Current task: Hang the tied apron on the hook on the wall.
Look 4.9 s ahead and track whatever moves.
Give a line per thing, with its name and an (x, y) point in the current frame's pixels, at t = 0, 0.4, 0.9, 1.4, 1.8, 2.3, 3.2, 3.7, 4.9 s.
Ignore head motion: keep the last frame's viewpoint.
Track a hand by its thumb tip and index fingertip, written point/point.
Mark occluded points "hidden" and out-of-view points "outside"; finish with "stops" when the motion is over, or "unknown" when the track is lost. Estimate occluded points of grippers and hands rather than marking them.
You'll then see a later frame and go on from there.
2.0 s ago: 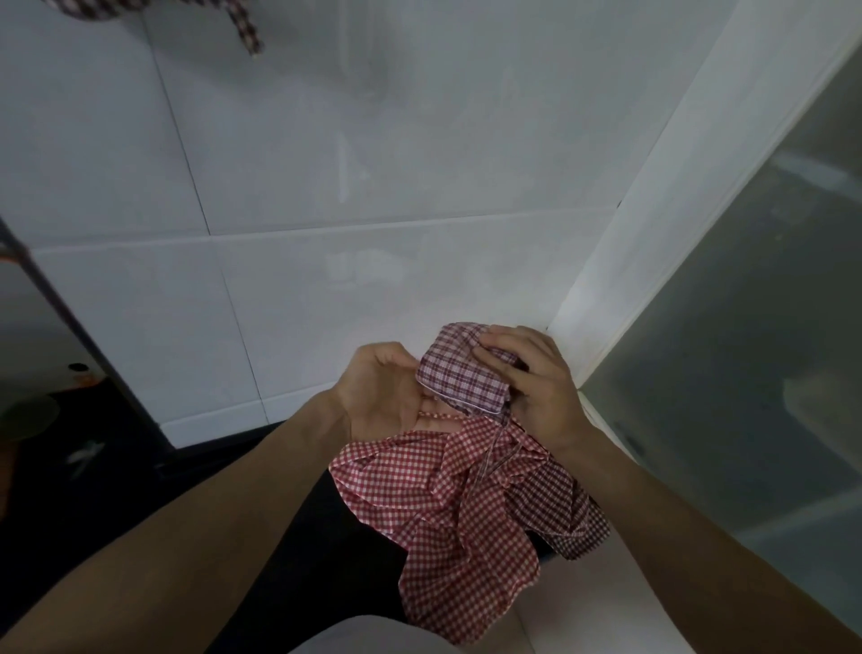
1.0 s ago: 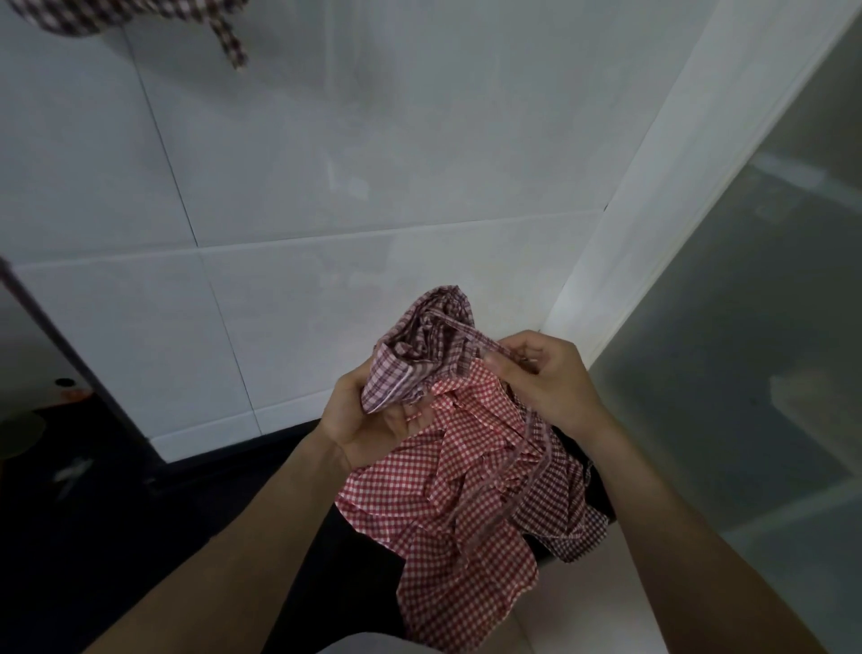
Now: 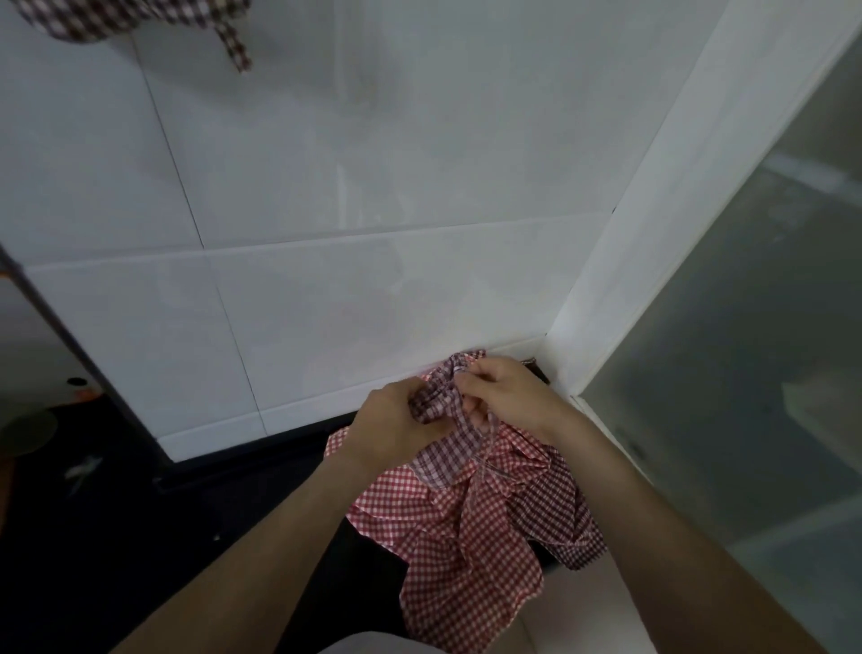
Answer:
purple plaid folded apron: (448, 429) (452, 452) (466, 475) (431, 426) (439, 399) (457, 386) (442, 448) (359, 492) (330, 547)
left hand: (454, 419)/(439, 397) (449, 421)/(437, 413) (463, 421)/(458, 431) (416, 401)/(435, 413) (417, 396)/(438, 396) (420, 394)/(441, 395) (430, 413)/(417, 420) (346, 446)/(347, 442) (309, 510)/(327, 529)
right hand: (456, 376)/(464, 401) (438, 389)/(446, 409) (394, 388)/(399, 395) (476, 401)/(480, 385) (494, 403)/(490, 390) (481, 412)/(480, 395) (438, 449)/(437, 437) (365, 490)/(358, 494) (360, 506)/(345, 528)

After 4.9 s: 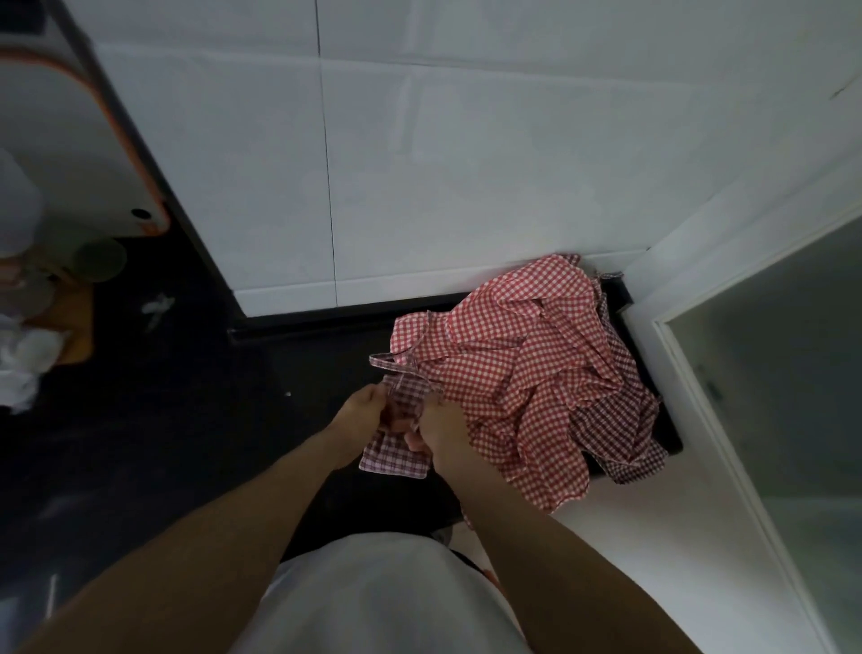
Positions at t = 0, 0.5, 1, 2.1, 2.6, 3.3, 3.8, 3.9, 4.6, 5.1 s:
purple plaid folded apron: (399, 425) (400, 433) (401, 438) (403, 436) (403, 430) (402, 425) (405, 431) (404, 432) (410, 440) (405, 421)
left hand: (382, 389)/(397, 409) (402, 412)/(406, 407) (399, 402)/(387, 404) (392, 400)/(379, 396) (394, 397)/(382, 395) (309, 383)/(256, 389) (394, 406)/(393, 394) (396, 410)/(388, 398) (407, 446)/(397, 423) (402, 424)/(383, 425)
right hand: (429, 393)/(413, 411) (398, 421)/(395, 435) (411, 395)/(401, 418) (398, 415)/(408, 401) (416, 401)/(419, 420) (457, 390)/(453, 418) (418, 413)/(432, 420) (424, 406)/(436, 419) (418, 427)/(426, 417) (412, 415)/(418, 393)

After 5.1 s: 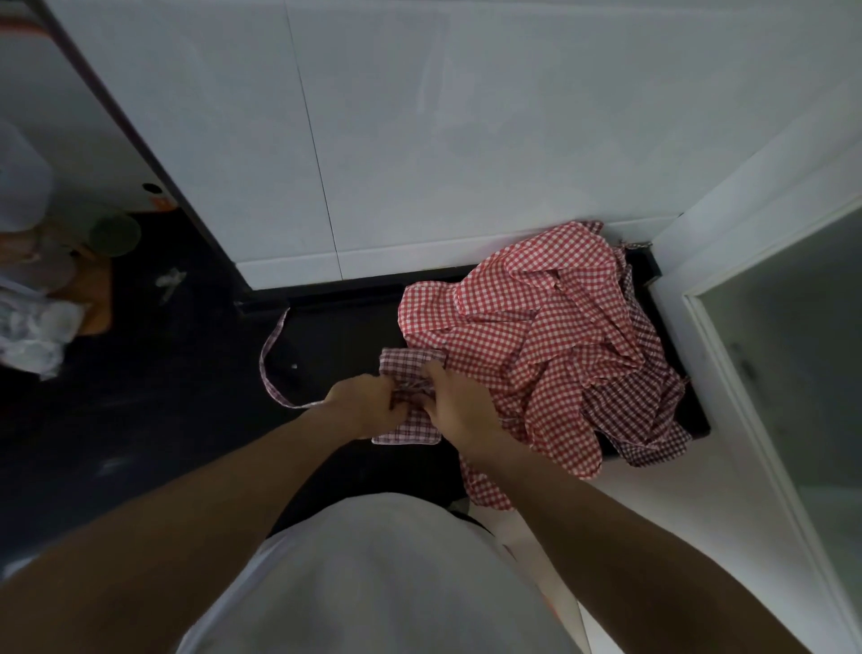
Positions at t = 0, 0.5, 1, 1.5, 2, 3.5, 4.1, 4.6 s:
purple plaid folded apron: (409, 395) (410, 397) (415, 397) (414, 408) (413, 403) (436, 424) (444, 433) (446, 433)
left hand: (405, 399)/(388, 399) (408, 402)/(388, 403) (411, 400)/(389, 401) (409, 414)/(371, 417) (395, 404)/(362, 408) (441, 381)/(449, 373) (464, 414)/(450, 434) (451, 396)/(443, 412)
right hand: (416, 390)/(423, 368) (420, 396)/(426, 375) (424, 395)/(440, 394) (442, 413)/(453, 422) (445, 396)/(462, 398) (463, 400)/(465, 415) (466, 408)/(463, 404) (457, 412)/(464, 406)

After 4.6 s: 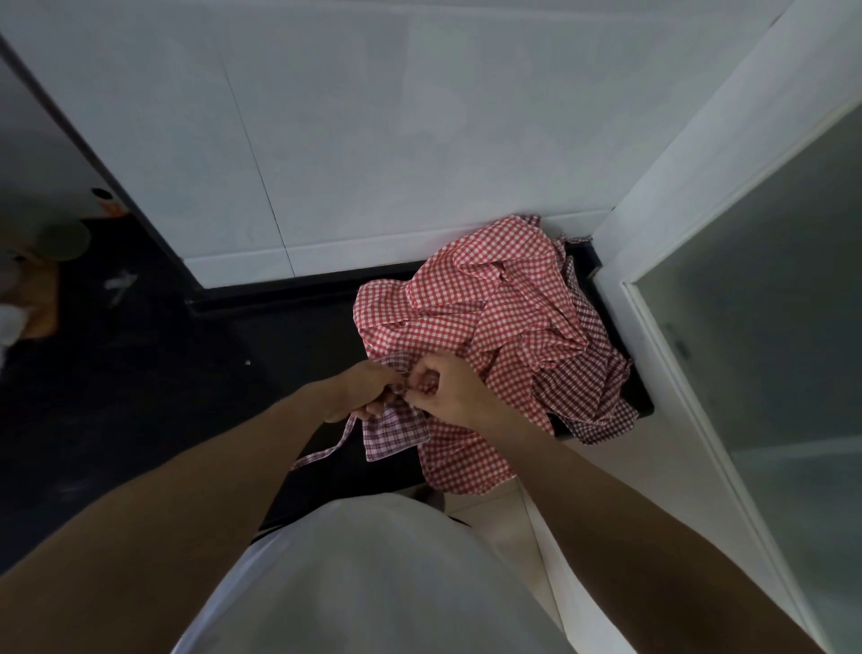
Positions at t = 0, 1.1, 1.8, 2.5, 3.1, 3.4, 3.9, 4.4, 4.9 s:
left hand: (400, 381)/(391, 395) (395, 375)/(396, 377) (396, 384)/(403, 390) (414, 367)/(409, 398) (391, 364)/(394, 370) (396, 384)/(396, 380) (393, 377)/(390, 365) (386, 364)/(383, 368) (388, 358)/(379, 367)
right hand: (405, 395)/(412, 389) (405, 390)/(412, 387) (399, 392)/(393, 397) (419, 345)/(421, 364) (396, 392)/(399, 381) (395, 391)/(395, 381) (395, 385)/(398, 385) (382, 393)/(395, 376) (385, 391)/(389, 387)

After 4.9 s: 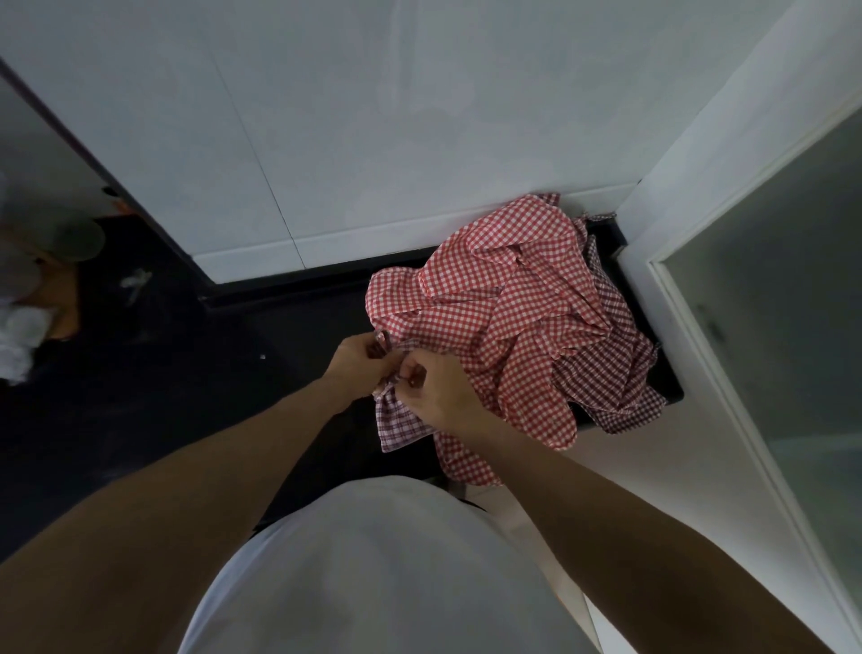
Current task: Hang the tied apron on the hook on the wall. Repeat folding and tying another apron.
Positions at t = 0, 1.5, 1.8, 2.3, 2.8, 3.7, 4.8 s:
purple plaid folded apron: (400, 410) (410, 394) (400, 399) (402, 374) (419, 369) (503, 118) outside
left hand: (400, 350)/(392, 359) (381, 314)/(399, 325) (383, 341)/(387, 340) (377, 304)/(377, 308) (400, 293)/(410, 288) outside unknown
right hand: (399, 384)/(403, 380) (431, 327)/(432, 355) (432, 346)/(431, 364) (441, 333)/(451, 363) (443, 334)/(443, 372) (607, 5)/outside unknown

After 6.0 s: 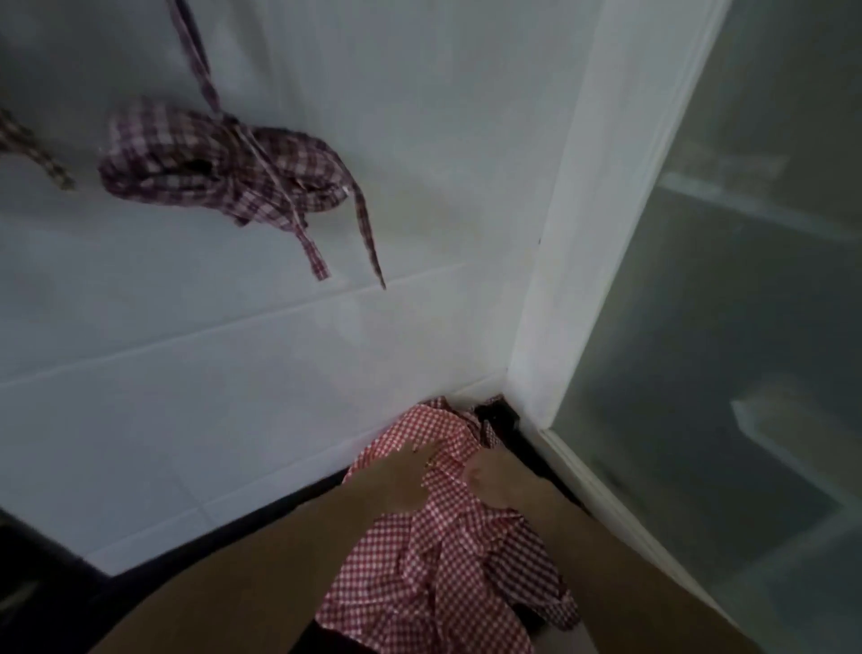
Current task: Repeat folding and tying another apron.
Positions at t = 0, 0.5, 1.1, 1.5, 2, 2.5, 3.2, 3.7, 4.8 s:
red and white gingham apron: (424, 539) (427, 546) (411, 532) (390, 537) (216, 609) (152, 533) outside outside outside
left hand: (430, 482)/(428, 453) (415, 523)/(406, 514) (365, 406)/(366, 401) (357, 438)/(349, 436) (373, 489)/(319, 307) (248, 272)/(211, 230) (588, 172)/(532, 219) (535, 453)/(506, 358) outside
right hand: (468, 474)/(467, 477) (470, 523)/(465, 524) (449, 467)/(473, 456) (485, 377)/(482, 383) (427, 402)/(408, 357) (417, 545)/(463, 472) (722, 400)/(663, 369) (834, 581)/outside outside

